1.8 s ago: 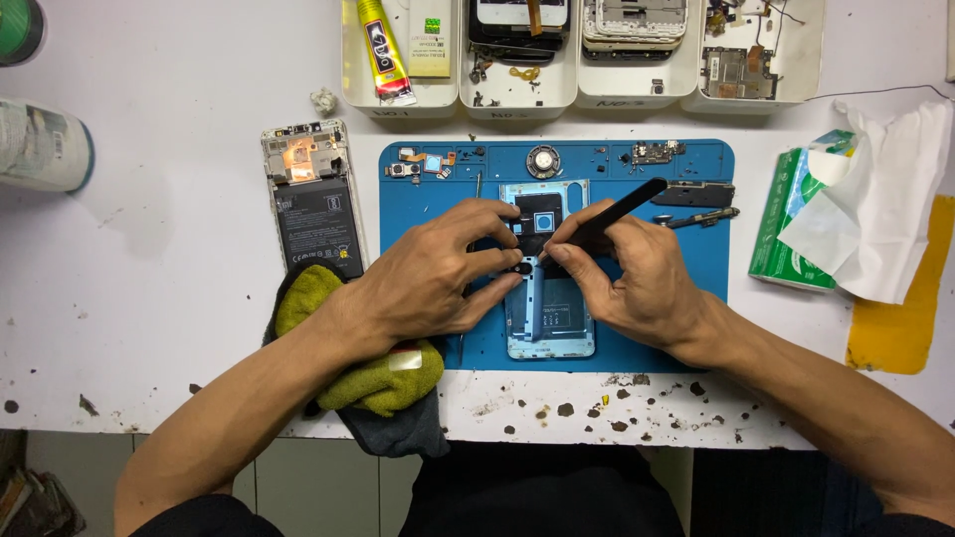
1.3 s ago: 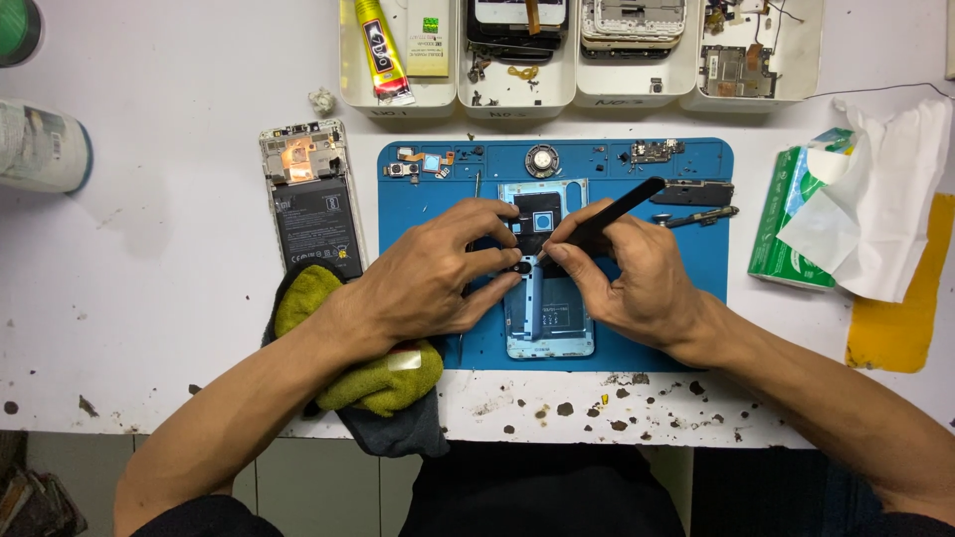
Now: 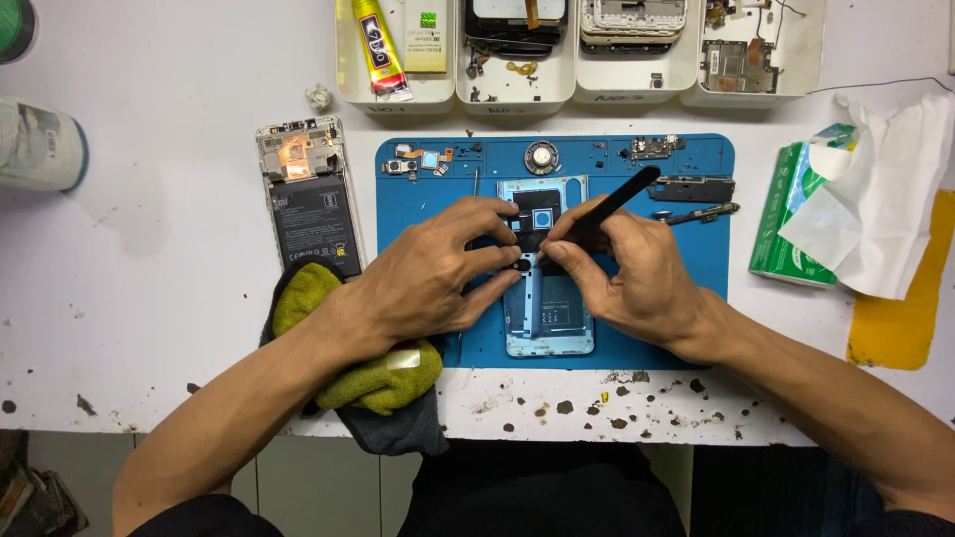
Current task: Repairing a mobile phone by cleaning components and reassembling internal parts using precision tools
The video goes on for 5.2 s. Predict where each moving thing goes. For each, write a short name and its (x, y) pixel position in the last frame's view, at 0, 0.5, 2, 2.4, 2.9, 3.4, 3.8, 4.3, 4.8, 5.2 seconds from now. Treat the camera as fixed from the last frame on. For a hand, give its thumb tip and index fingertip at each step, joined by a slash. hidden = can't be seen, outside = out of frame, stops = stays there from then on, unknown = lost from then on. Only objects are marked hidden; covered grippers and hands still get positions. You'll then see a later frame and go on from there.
black precision tweezers: (598, 215) (598, 214) (602, 212) (601, 212) (599, 213) (602, 212) (603, 210) (603, 211) (638, 204) (634, 243)
right hand: (560, 237)/(553, 228) (557, 238)/(551, 228) (563, 230)/(557, 224) (565, 231)/(558, 225) (564, 231)/(557, 225) (566, 232)/(559, 226) (562, 229)/(557, 222) (564, 230)/(557, 224) (576, 228)/(571, 223) (572, 253)/(568, 245)

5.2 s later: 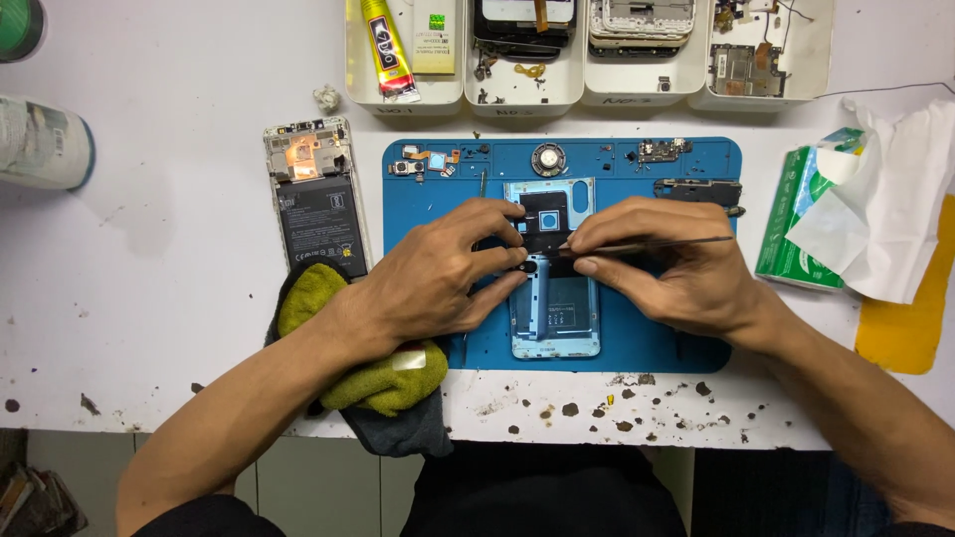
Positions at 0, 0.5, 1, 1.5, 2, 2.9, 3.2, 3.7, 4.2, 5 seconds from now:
black precision tweezers: (642, 246) (650, 276) (647, 275) (638, 283) (630, 299) (634, 300) (633, 299) (636, 296) (656, 274) (626, 272)
right hand: (579, 255)/(575, 248) (601, 276)/(600, 273) (591, 276)/(593, 272) (588, 281)/(582, 278) (575, 283)/(559, 279) (575, 291)/(561, 289) (574, 289)/(560, 290) (576, 282)/(562, 283) (585, 279)/(580, 261) (568, 281)/(564, 264)

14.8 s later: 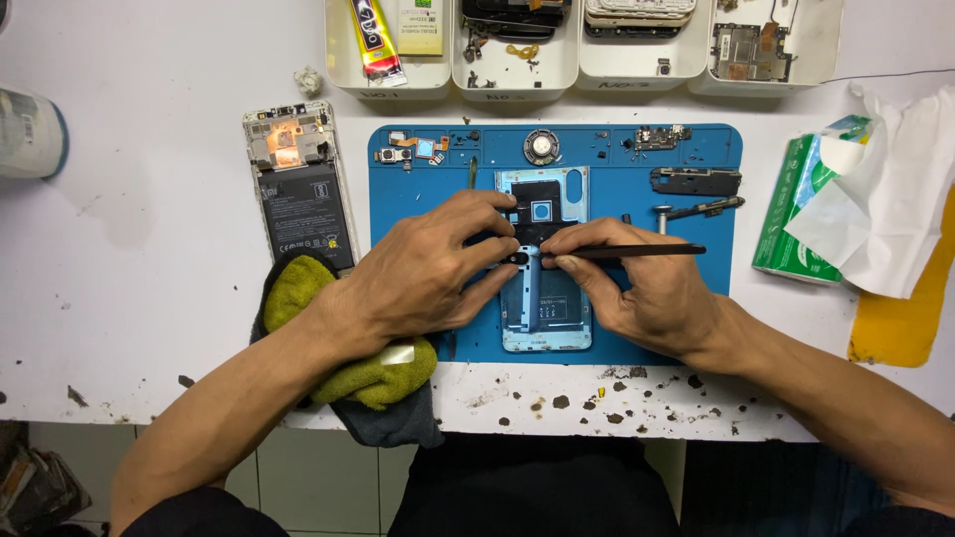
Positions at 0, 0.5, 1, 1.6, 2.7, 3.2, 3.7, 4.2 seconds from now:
black precision tweezers: (619, 251) (619, 258) (627, 276) (628, 269) stops
left hand: (516, 270)/(511, 248) (529, 377)/(528, 332) (571, 359)/(550, 295) stops

